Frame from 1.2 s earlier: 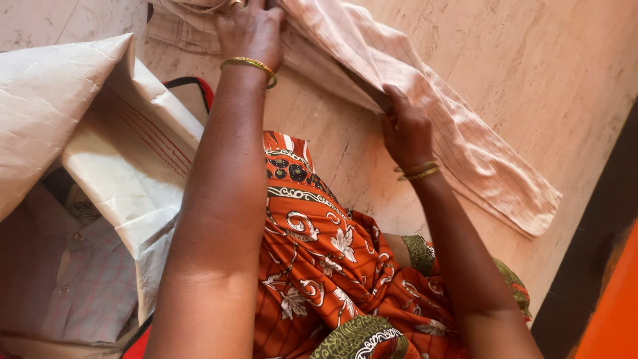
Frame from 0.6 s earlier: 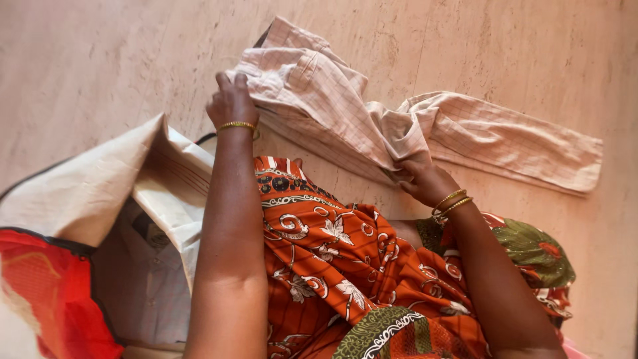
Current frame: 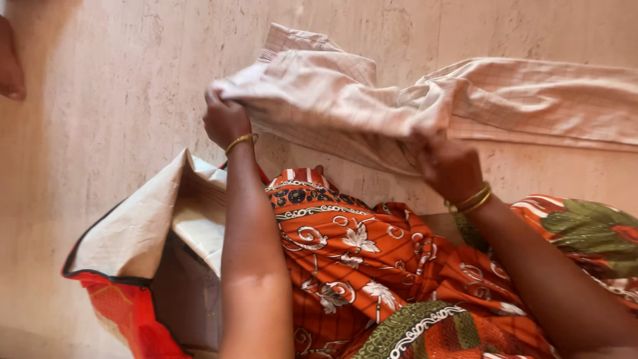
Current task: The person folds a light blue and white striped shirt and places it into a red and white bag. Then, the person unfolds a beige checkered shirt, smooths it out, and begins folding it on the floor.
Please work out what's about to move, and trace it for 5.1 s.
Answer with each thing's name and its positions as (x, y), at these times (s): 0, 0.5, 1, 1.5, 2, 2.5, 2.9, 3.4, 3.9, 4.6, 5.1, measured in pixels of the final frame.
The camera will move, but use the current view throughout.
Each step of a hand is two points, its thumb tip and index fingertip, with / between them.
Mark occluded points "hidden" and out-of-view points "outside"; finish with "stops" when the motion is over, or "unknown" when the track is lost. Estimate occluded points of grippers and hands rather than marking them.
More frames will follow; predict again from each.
beige checkered garment: (419, 105) (424, 120) (429, 124) (437, 122) (464, 94) (418, 118) (417, 109) (415, 112) (424, 107) (425, 100) (425, 94)
left hand: (225, 100)/(223, 93) (240, 108)/(233, 102) (258, 131)/(248, 124) (256, 104)/(251, 100) (238, 52)/(237, 47) (286, 110)/(282, 105) (296, 157)/(297, 106) (314, 142)/(314, 123) (332, 151)/(340, 124) (326, 110)/(326, 101) (320, 93)/(319, 84)
right hand: (418, 143)/(418, 125) (422, 144)/(417, 128) (416, 187)/(409, 153) (469, 128)/(462, 126) (507, 110)/(497, 98) (468, 147)/(466, 131) (492, 143)/(494, 111) (480, 127)/(484, 129) (485, 135)/(483, 130) (484, 124)/(485, 122) (477, 141)/(493, 126)

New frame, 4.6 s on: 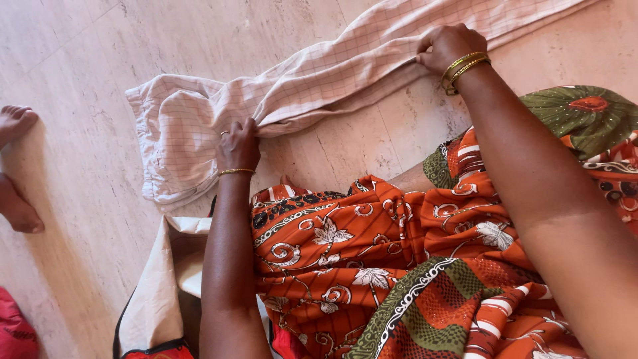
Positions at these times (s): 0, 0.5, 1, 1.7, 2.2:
beige checkered garment: (344, 72) (340, 67) (343, 54) (308, 50) (302, 80)
left hand: (256, 136)/(251, 128) (239, 126)/(233, 116) (229, 126)/(223, 116) (174, 118)/(167, 102) (168, 144)/(159, 132)
right hand: (421, 61)/(421, 57) (422, 84)/(432, 58) (475, 26)/(483, 6) outside outside

